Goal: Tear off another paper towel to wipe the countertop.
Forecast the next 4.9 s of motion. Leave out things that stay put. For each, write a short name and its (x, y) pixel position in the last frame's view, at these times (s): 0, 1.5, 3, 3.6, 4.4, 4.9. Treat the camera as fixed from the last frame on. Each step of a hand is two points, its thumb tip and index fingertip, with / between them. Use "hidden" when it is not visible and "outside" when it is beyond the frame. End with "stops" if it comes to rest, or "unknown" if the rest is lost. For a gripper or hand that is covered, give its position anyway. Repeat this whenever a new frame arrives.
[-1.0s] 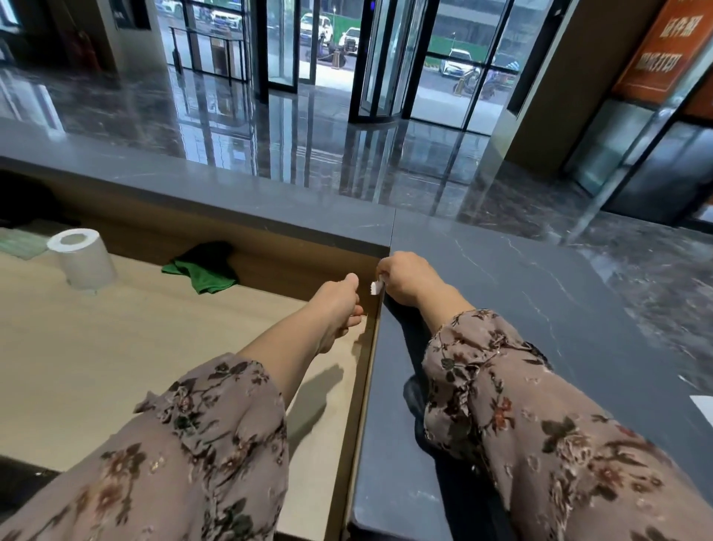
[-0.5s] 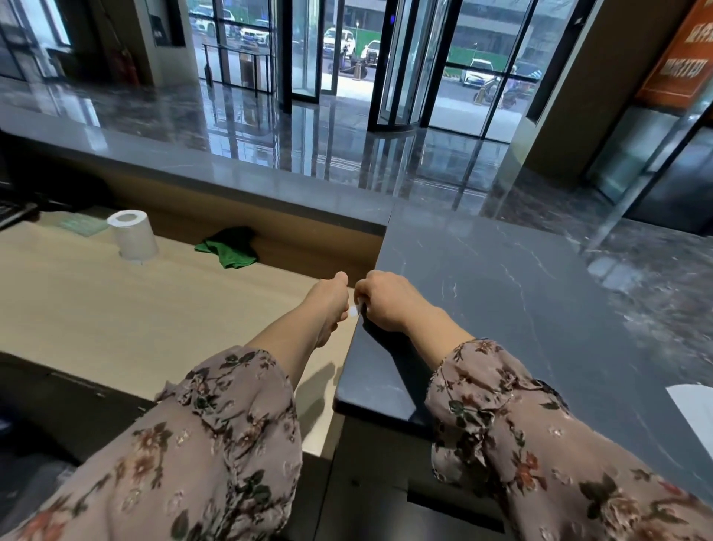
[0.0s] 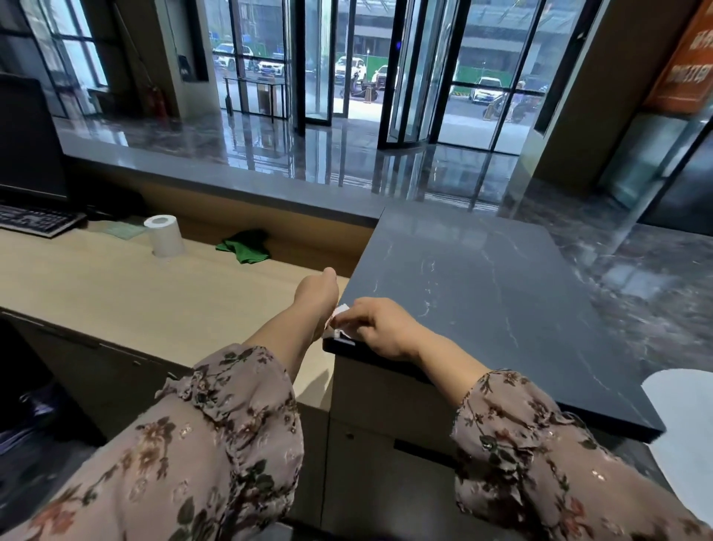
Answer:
small white folded tissue: (340, 321) (591, 309) (513, 486) outside outside hidden
left hand: (325, 272)/(338, 292) (504, 357)/(482, 343) (475, 495)/(505, 469) outside outside outside
right hand: (360, 325)/(332, 324) (617, 327)/(602, 318) (515, 501)/(503, 480) outside outside outside

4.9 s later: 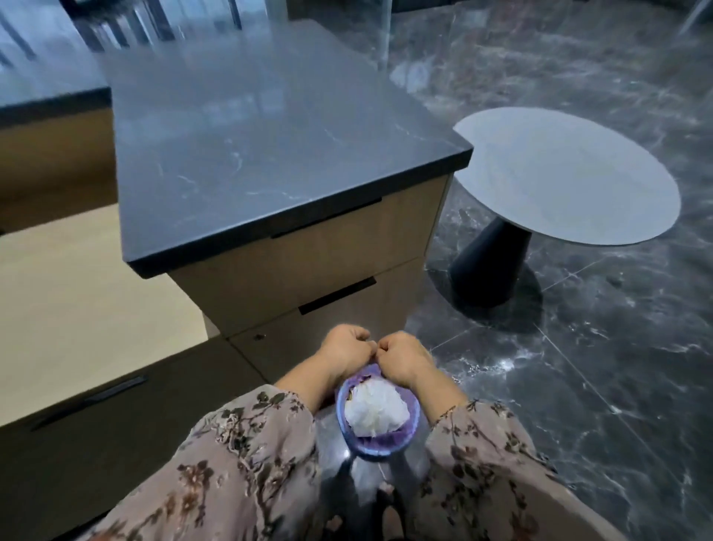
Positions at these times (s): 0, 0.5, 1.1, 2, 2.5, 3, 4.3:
green cloth: outside outside outside outside outside outside (50, 206)
left hand: (372, 350)/(377, 348) (246, 333)/(250, 344) outside outside outside outside outside
right hand: (375, 350)/(387, 366) (254, 343)/(257, 363) outside outside outside outside (48, 215)/(52, 221)

